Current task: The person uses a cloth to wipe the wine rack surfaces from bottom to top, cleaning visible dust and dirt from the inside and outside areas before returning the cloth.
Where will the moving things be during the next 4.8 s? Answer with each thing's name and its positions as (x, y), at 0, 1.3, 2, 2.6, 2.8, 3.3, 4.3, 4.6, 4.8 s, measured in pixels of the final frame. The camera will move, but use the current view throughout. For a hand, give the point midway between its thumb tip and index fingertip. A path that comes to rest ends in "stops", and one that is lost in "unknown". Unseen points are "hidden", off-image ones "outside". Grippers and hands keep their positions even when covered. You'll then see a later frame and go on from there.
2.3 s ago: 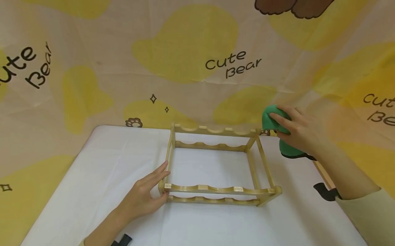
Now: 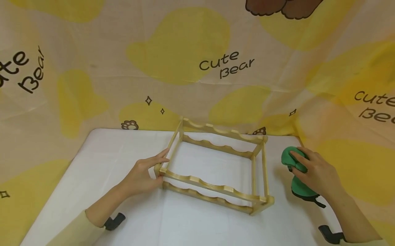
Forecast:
wooden wine rack: (215, 167) (222, 171) (224, 170) (221, 170) (222, 170) (223, 168) (221, 166) stops
left hand: (162, 170) (168, 158) (170, 152) (169, 141) (171, 137) (178, 130) (179, 139) (188, 162) (193, 175)

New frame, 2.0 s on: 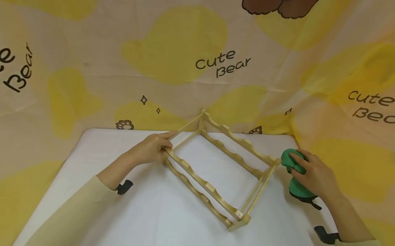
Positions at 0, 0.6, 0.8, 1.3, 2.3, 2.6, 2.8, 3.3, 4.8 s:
left hand: (166, 153) (165, 141) (167, 137) (174, 129) (175, 139) (185, 162) (190, 176) (203, 206) (196, 214)

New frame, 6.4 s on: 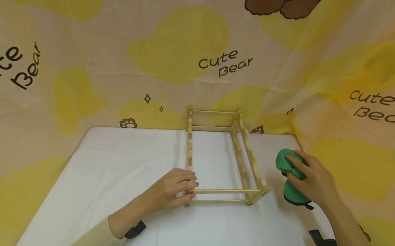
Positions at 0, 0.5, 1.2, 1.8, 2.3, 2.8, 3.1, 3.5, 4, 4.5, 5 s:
green cloth with black trim: (294, 177) (293, 186) (279, 211) (257, 219) (254, 217) (248, 216) (242, 216) (232, 217) (219, 217) (214, 216) (221, 217)
right hand: (285, 165) (285, 176) (274, 207) (251, 218) (245, 216) (236, 215) (227, 215) (217, 216) (200, 216) (193, 216) (202, 216)

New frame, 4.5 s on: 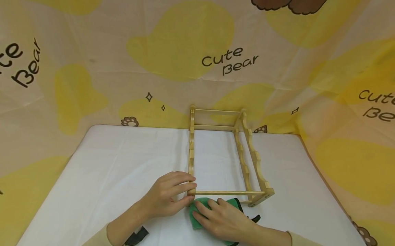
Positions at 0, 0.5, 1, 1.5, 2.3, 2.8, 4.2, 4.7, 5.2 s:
green cloth with black trim: (216, 218) (223, 218) (242, 219) (255, 219) (266, 217) (273, 214) (274, 209) (256, 207) (236, 206)
right hand: (195, 217) (204, 217) (221, 218) (232, 226) (248, 219) (254, 227) (258, 212) (239, 208) (216, 207)

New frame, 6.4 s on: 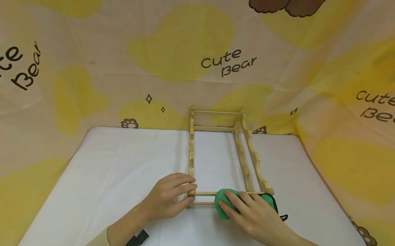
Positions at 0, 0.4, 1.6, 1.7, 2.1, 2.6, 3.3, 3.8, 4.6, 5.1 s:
wooden wine rack: (225, 159) (225, 159) (225, 159) (225, 159) (225, 157) (228, 161) (227, 170) (227, 173) (227, 177) (223, 171)
green cloth with black trim: (245, 207) (259, 208) (294, 206) (297, 206) (305, 204) (311, 202) (309, 195) (309, 192) (308, 190) (307, 188)
left hand: (193, 193) (193, 193) (194, 191) (194, 191) (194, 193) (197, 198) (187, 201) (185, 200) (172, 182) (166, 165)
right hand: (224, 209) (237, 210) (276, 211) (278, 210) (287, 202) (296, 193) (296, 184) (297, 181) (296, 177) (295, 175)

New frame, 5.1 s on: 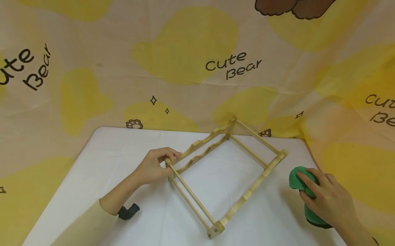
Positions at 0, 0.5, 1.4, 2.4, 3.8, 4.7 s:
wooden wine rack: (225, 175) (224, 171) (227, 163) (227, 163) (227, 160) (226, 157)
green cloth with black trim: (310, 196) (311, 197) (309, 198) (307, 198) (303, 203) (286, 210)
left hand: (169, 167) (171, 158) (171, 137) (200, 195) (182, 184) (177, 175)
right hand: (298, 182) (300, 183) (297, 183) (295, 185) (290, 191) (269, 207)

